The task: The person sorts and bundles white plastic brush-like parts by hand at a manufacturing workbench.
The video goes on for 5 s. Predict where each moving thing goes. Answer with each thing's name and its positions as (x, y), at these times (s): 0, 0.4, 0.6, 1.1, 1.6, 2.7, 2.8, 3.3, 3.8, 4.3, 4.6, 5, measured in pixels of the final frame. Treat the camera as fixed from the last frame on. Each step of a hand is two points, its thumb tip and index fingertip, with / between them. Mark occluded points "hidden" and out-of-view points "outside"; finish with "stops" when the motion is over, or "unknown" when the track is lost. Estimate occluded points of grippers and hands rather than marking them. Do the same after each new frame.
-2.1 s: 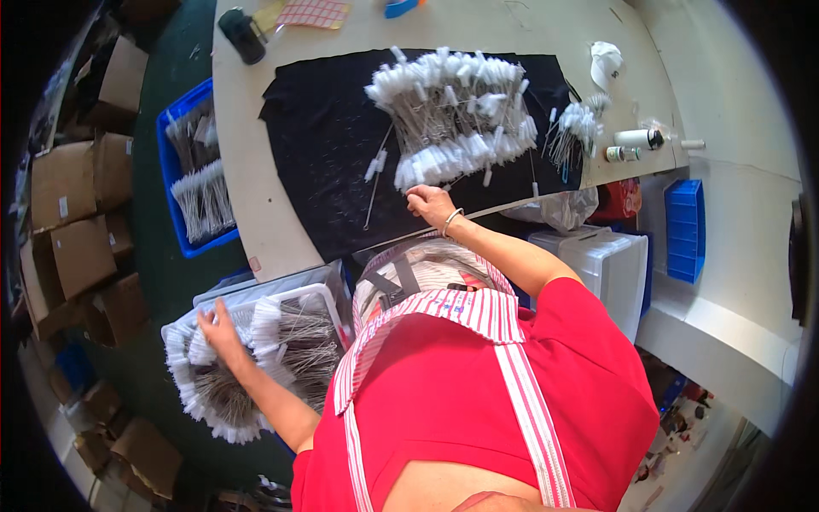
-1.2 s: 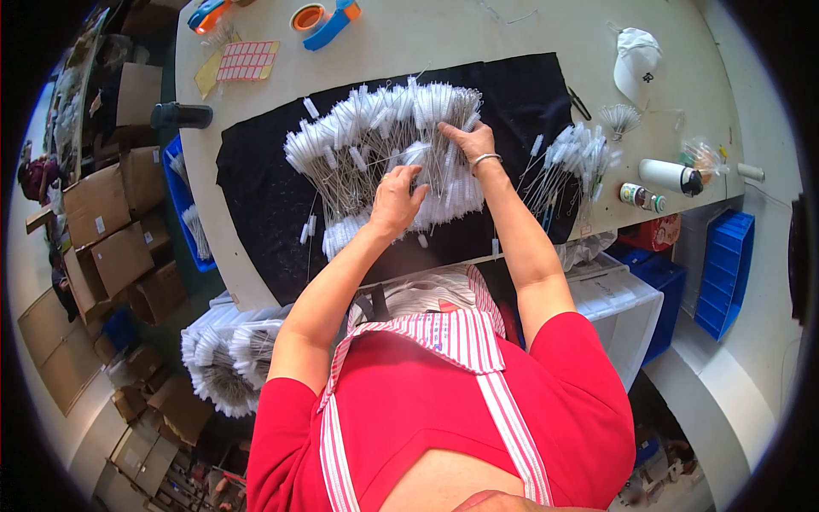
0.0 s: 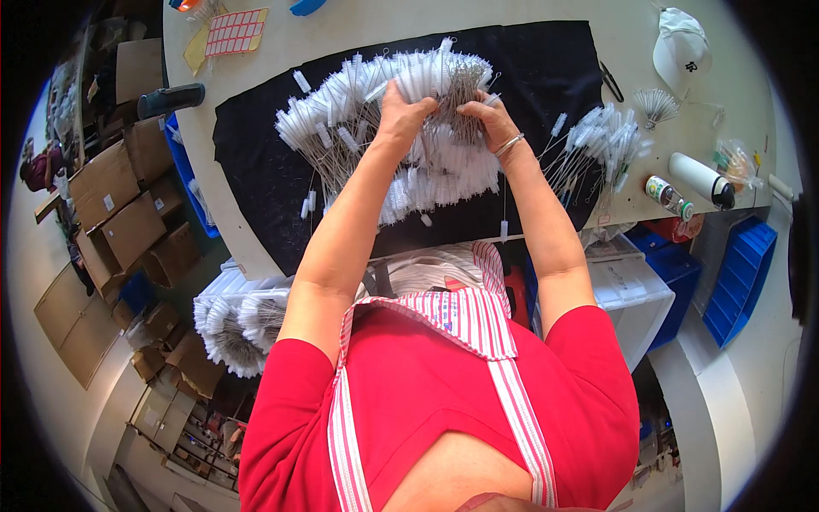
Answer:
bundle of white wire brushes: (425, 97) (378, 95) (406, 89) (349, 97) (264, 166) (269, 198) (266, 195) (291, 220) (289, 231) (285, 230) (306, 145) (336, 127)
left hand: (436, 98)/(420, 81) (395, 83)/(375, 78) (425, 90)/(411, 78) (351, 81)/(344, 73) (223, 160)/(225, 152) (215, 219)/(221, 212) (217, 217)/(225, 211) (275, 235)/(276, 230) (283, 268)/(290, 252) (276, 243)/(287, 240) (309, 157)/(311, 156) (342, 138)/(335, 139)
right hand: (462, 107)/(455, 94) (457, 89)/(465, 83) (461, 84)/(493, 76) (450, 88)/(471, 78) (353, 171)/(366, 172) (281, 171)/(283, 196) (291, 154)/(297, 181) (307, 276)/(283, 273) (255, 242)/(268, 226) (296, 207)/(310, 197) (359, 171)/(366, 160) (346, 145)/(345, 130)

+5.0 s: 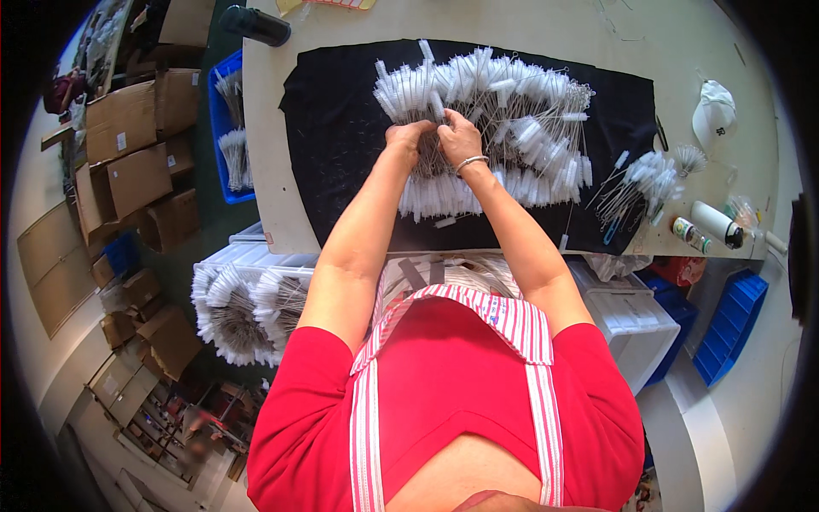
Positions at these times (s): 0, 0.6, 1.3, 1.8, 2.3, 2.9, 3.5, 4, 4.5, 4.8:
bundle of white wire brushes: (415, 113) (390, 120) (377, 163) (308, 186) (308, 189) (307, 195) (319, 204) (314, 206) (305, 217) (297, 220)
left hand: (431, 122)/(417, 122) (416, 128)/(399, 114) (424, 150)/(398, 143) (313, 166)/(314, 173) (307, 171)/(309, 175) (313, 183)/(314, 182) (337, 216)/(344, 205) (328, 205)/(331, 198) (312, 174)/(312, 179) (274, 204)/(282, 192)
right hand: (444, 126)/(442, 113) (423, 137)/(415, 130) (428, 115)/(426, 114) (461, 103)/(454, 91) (405, 191)/(405, 185) (421, 124)/(420, 135) (340, 173)/(347, 182) (306, 191)/(330, 176) (275, 214)/(286, 204) (289, 195)/(296, 183)

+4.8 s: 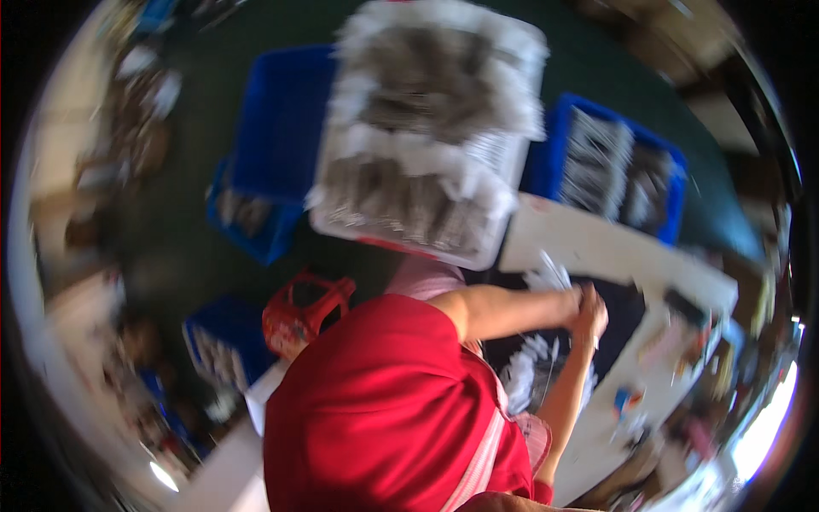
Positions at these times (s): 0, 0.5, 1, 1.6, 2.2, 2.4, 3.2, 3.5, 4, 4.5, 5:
bundle of white wire brushes: (555, 282) (546, 304) (595, 345) (568, 360) (551, 386) (546, 392) (567, 388) (567, 395) (570, 374) (570, 385) (537, 435)
small bunch of white wire brushes: hidden hidden hidden hidden hidden hidden hidden (563, 422) (560, 421) (539, 435) (494, 451)
left hand: (593, 329)/(594, 330) (567, 285)/(557, 278) (593, 304)/(590, 293) (513, 399)/(526, 385) (495, 414)/(522, 403) (494, 416)/(521, 399) (517, 411)/(535, 398) (515, 416)/(534, 405) (523, 402)/(537, 391) (519, 403)/(528, 392) (492, 436)/(503, 427)
right hand: (580, 291)/(582, 291) (566, 325)/(572, 319) (535, 311)/(528, 303) (545, 382)/(558, 353) (588, 435)/(595, 409) (595, 464)/(611, 433) (580, 465)/(588, 453) (553, 417)/(554, 405) (556, 414)/(555, 402) (550, 428)/(547, 411) (500, 451)/(501, 448)

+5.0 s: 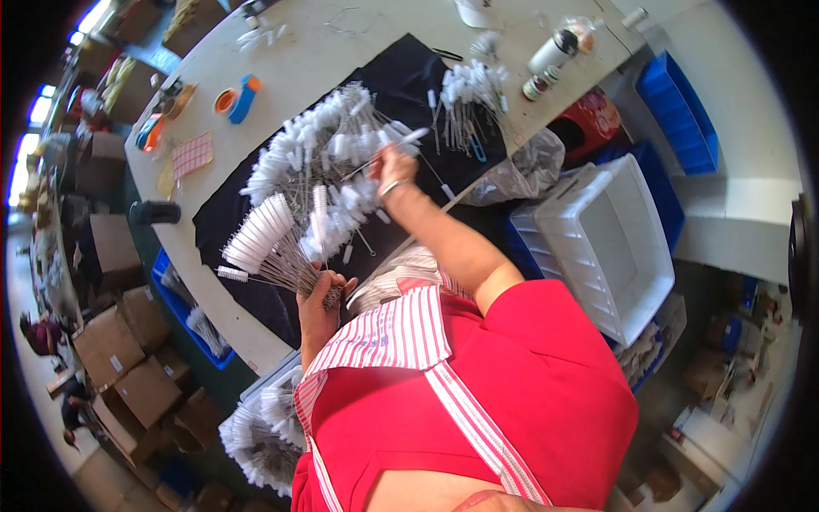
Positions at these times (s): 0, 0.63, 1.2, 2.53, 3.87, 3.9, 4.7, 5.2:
bundle of white wire brushes: (275, 250) (302, 211) (272, 242) (227, 321) (262, 242) (261, 244) (242, 295) (243, 299)
left hand: (328, 275)/(320, 264) (360, 242)/(347, 223) (314, 264)/(320, 261) (274, 319)/(269, 316) (307, 268)/(297, 260) (306, 269)/(293, 260) (286, 301)/(277, 302) (284, 306)/(275, 313)
right hand: (388, 142)/(380, 151) (535, 183)/(531, 195) (301, 248)/(295, 246) (253, 307)/(260, 302) (442, 185)/(440, 191) (411, 190)/(408, 193) (264, 275)/(262, 272) (262, 288)/(265, 288)

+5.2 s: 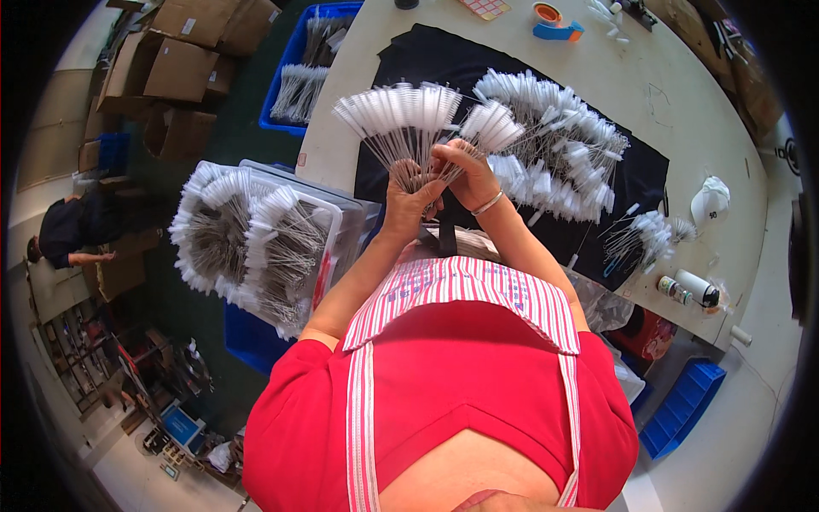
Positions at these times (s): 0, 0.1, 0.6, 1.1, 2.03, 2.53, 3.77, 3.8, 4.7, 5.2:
bundle of white wire brushes: (417, 131) (412, 128) (421, 130) (433, 129) (430, 136) (432, 136) (435, 136) (436, 135) (441, 130) (466, 132)
single white wire brush: hidden hidden hidden hidden hidden hidden (498, 85) (500, 84) (505, 66) (642, 184)
left hand: (441, 181)/(419, 172) (439, 179)/(415, 169) (441, 175)/(418, 169) (436, 177)/(432, 177) (418, 180)/(419, 171) (445, 201)/(433, 175) (443, 199)/(434, 179) (442, 199)/(434, 179) (447, 196)/(436, 173) (465, 200)/(454, 176)
right hand: (446, 148)/(445, 151) (446, 151)/(443, 148) (448, 150)/(442, 143) (444, 158)/(433, 148) (449, 167)/(440, 149) (475, 140)/(454, 129) (573, 18)/(551, 15) (555, 20)/(535, 21) (511, 57)/(507, 53) (667, 154)/(666, 159)

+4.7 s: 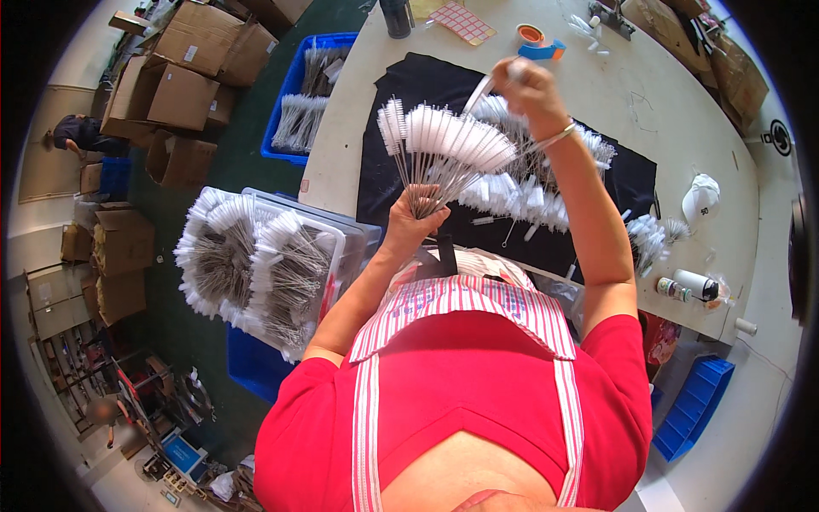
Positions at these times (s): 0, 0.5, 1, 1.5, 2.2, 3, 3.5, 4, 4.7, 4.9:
bundle of white wire brushes: (438, 151) (460, 153) (498, 169) (497, 170) (435, 152) (390, 120) (405, 138) (401, 139) (405, 144) (409, 151)
single white wire brush: (493, 87) (630, 187) (669, 239) hidden hidden hidden hidden hidden hidden hidden
left hand: (446, 213)/(435, 192) (463, 217)/(452, 195) (489, 223)/(482, 203) (491, 228)/(484, 207) (441, 210)/(433, 190) (407, 172)/(393, 168) (418, 190)/(419, 175) (417, 201)/(420, 179) (410, 187)/(411, 176) (407, 187)/(409, 178)
right hand: (498, 78)/(494, 75) (651, 156)/(650, 161) (669, 237)/(672, 245) (518, 111)/(488, 103) (407, 107)/(383, 95) (428, 136)/(438, 111) (424, 139)/(428, 117) (413, 144)/(420, 128) (473, 118)/(480, 94) (440, 100)/(435, 92)

